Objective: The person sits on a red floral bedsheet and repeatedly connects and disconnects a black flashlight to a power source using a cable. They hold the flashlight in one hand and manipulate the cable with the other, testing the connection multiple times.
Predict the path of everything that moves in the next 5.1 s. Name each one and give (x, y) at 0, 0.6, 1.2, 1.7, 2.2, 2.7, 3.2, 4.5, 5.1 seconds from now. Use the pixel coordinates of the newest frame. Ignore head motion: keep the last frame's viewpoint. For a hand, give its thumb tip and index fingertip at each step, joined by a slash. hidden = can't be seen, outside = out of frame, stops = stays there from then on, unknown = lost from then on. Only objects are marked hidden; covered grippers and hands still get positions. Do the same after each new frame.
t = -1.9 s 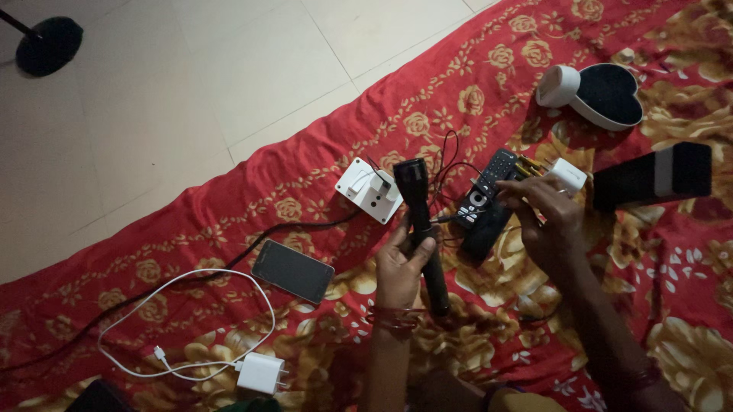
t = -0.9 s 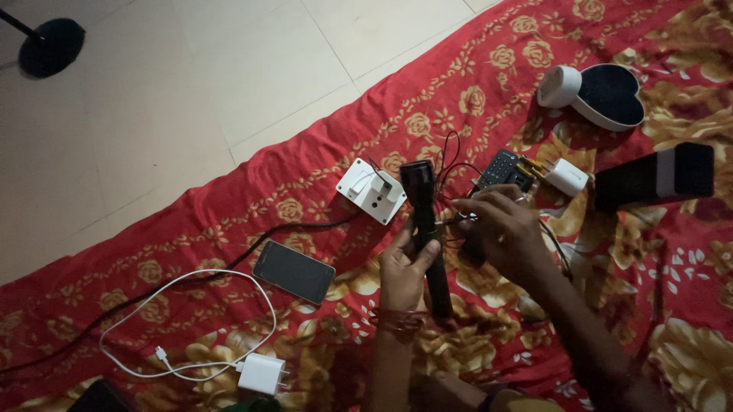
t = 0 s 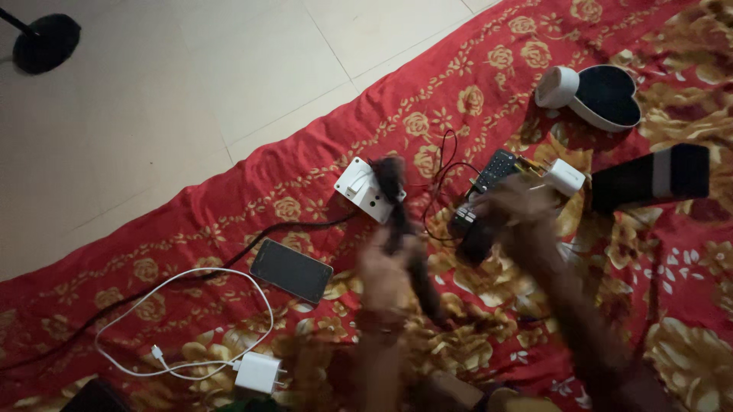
black flashlight: (404, 238) (375, 231) (427, 236) (429, 236) (429, 236) (425, 234) (415, 231) (421, 233) (355, 229)
thin black charging cable: (470, 208) (489, 193) (453, 221) (453, 225) (452, 224) (451, 219) (445, 213) (445, 213) (499, 193)
left hand: (409, 236)/(404, 221) (376, 234)/(374, 213) (424, 239)/(429, 222) (434, 244)/(424, 215) (437, 243)/(434, 228) (433, 239)/(421, 212) (425, 237)/(409, 206) (431, 238)/(413, 206) (361, 226)/(363, 213)
right hand: (487, 216)/(478, 202) (503, 201)/(494, 186) (459, 224)/(457, 213) (466, 226)/(460, 218) (460, 233)/(461, 222) (464, 227)/(461, 203) (499, 213)/(504, 173) (481, 220)/(472, 191) (503, 196)/(501, 186)

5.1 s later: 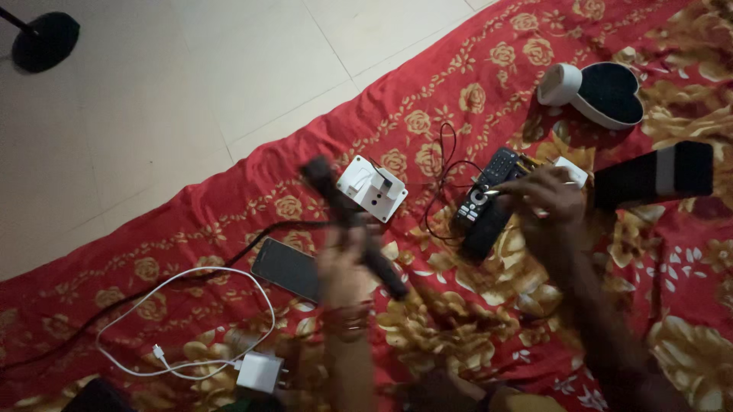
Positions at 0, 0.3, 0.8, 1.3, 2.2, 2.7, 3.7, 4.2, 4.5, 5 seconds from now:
black flashlight: (355, 229) (347, 231) (430, 232) (431, 233) (429, 237) (418, 233) (419, 234) (421, 234) (426, 235) (432, 236)
thin black charging cable: (499, 192) (495, 191) (460, 216) (455, 221) (452, 224) (444, 216) (444, 216) (444, 216) (444, 216) (454, 223)
left hand: (361, 225)/(362, 212) (346, 233)/(341, 218) (436, 238)/(427, 209) (435, 241)/(429, 214) (436, 240)/(432, 224) (425, 236)/(417, 217) (427, 238)/(416, 213) (429, 238)/(416, 213) (433, 240)/(422, 215) (441, 244)/(427, 218)
right hand: (504, 196)/(501, 186) (509, 198)/(496, 183) (468, 218)/(468, 208) (463, 223)/(462, 212) (455, 227)/(458, 220) (510, 206)/(508, 177) (512, 204)/(507, 183) (489, 211)/(482, 190) (472, 221)/(461, 198) (462, 224)/(457, 215)

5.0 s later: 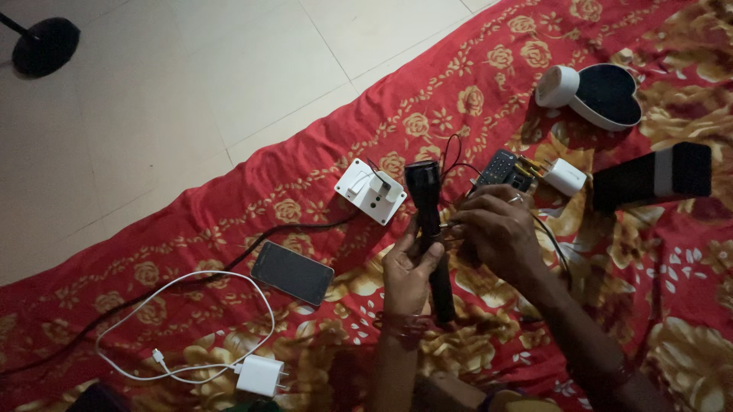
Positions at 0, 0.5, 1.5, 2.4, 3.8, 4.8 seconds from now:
black flashlight: (432, 238) (280, 246) (431, 234) (427, 238) (415, 231) (427, 236)
thin black charging cable: (454, 224) (532, 176) (457, 220) (451, 225) (440, 214) (451, 221)
left hand: (440, 246)/(427, 220) (279, 251)/(271, 234) (432, 238)/(437, 225) (437, 243)/(438, 230) (423, 234)/(421, 225) (435, 239)/(432, 227)
right hand: (461, 226)/(456, 217) (540, 184)/(533, 171) (465, 221)/(461, 212) (460, 228)/(460, 223) (543, 188)/(547, 171) (458, 228)/(450, 208)

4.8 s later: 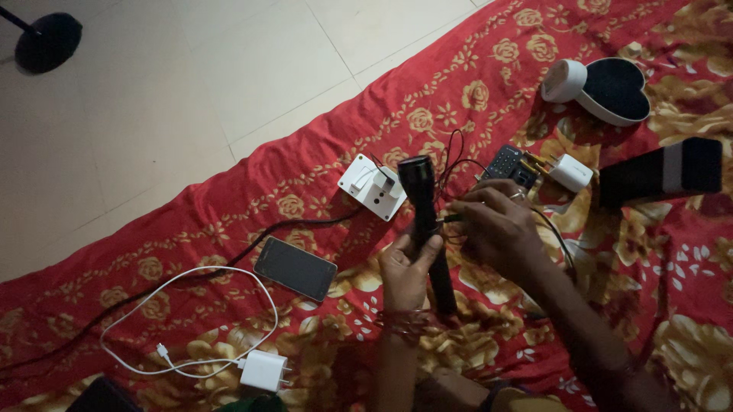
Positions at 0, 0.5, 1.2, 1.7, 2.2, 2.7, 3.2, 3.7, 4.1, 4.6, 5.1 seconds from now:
black flashlight: (428, 233) (241, 251) (399, 230) (428, 232) (430, 232) (434, 233) (418, 226) (426, 227) (428, 232) stops
thin black charging cable: (452, 219) (590, 182) (493, 192) (460, 216) (455, 220) (459, 218) (438, 213) (449, 204) (448, 214) (450, 219) (452, 219)
left hand: (437, 236)/(434, 225) (239, 248)/(243, 236) (396, 230)/(402, 216) (428, 235)/(432, 221) (437, 237)/(436, 221) (441, 235)/(443, 222) (424, 224)/(424, 207) (432, 224)/(432, 207) (435, 232)/(433, 212) (434, 234)/(439, 219) (435, 234)/(439, 222)
right hand: (460, 226)/(452, 205) (597, 167)/(594, 163) (510, 198)/(494, 182) (470, 220)/(467, 208) (468, 222)/(465, 213) (465, 224)/(468, 217) (447, 212)/(442, 203) (455, 206)/(452, 199) (453, 212)/(448, 202) (453, 215)/(451, 207) (456, 215)/(453, 208)

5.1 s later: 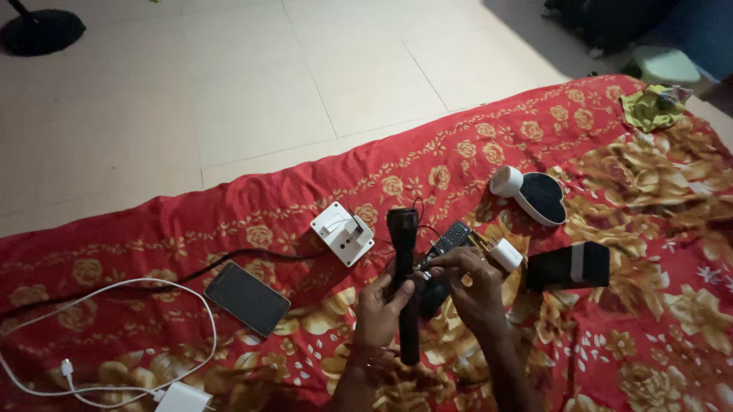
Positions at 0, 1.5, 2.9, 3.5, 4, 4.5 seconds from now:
right hand: (435, 268)/(434, 261) (435, 284)/(438, 275) (437, 286)/(434, 274) (438, 283)/(436, 271) (429, 286)/(429, 268) (475, 261)/(480, 238)

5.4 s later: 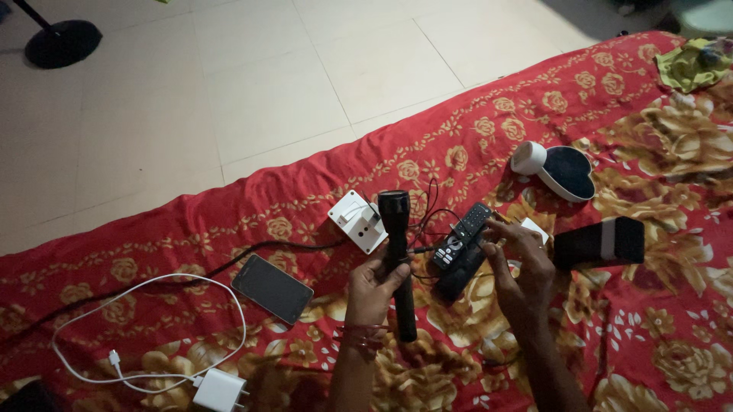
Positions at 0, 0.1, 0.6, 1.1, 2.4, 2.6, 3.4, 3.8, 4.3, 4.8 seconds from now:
black flashlight: (399, 263) (399, 263) (404, 264) (402, 263) (404, 250) (410, 253) (417, 256) (418, 259) stops
thin black charging cable: (421, 250) (421, 250) (421, 250) (449, 248) (450, 245) (436, 251) (439, 254) stops
left hand: (408, 266)/(408, 252) (408, 266)/(408, 253) (412, 269)/(410, 254) (408, 268)/(405, 257) (415, 266)/(408, 241) (420, 267)/(414, 244) (427, 272)/(424, 247) stops
right hand: (485, 243)/(490, 222) (485, 244)/(490, 223) (452, 264)/(453, 232) (462, 255)/(456, 245) (465, 251)/(456, 242) (448, 260)/(446, 246) (452, 263)/(445, 247) (448, 264)/(444, 251) stops

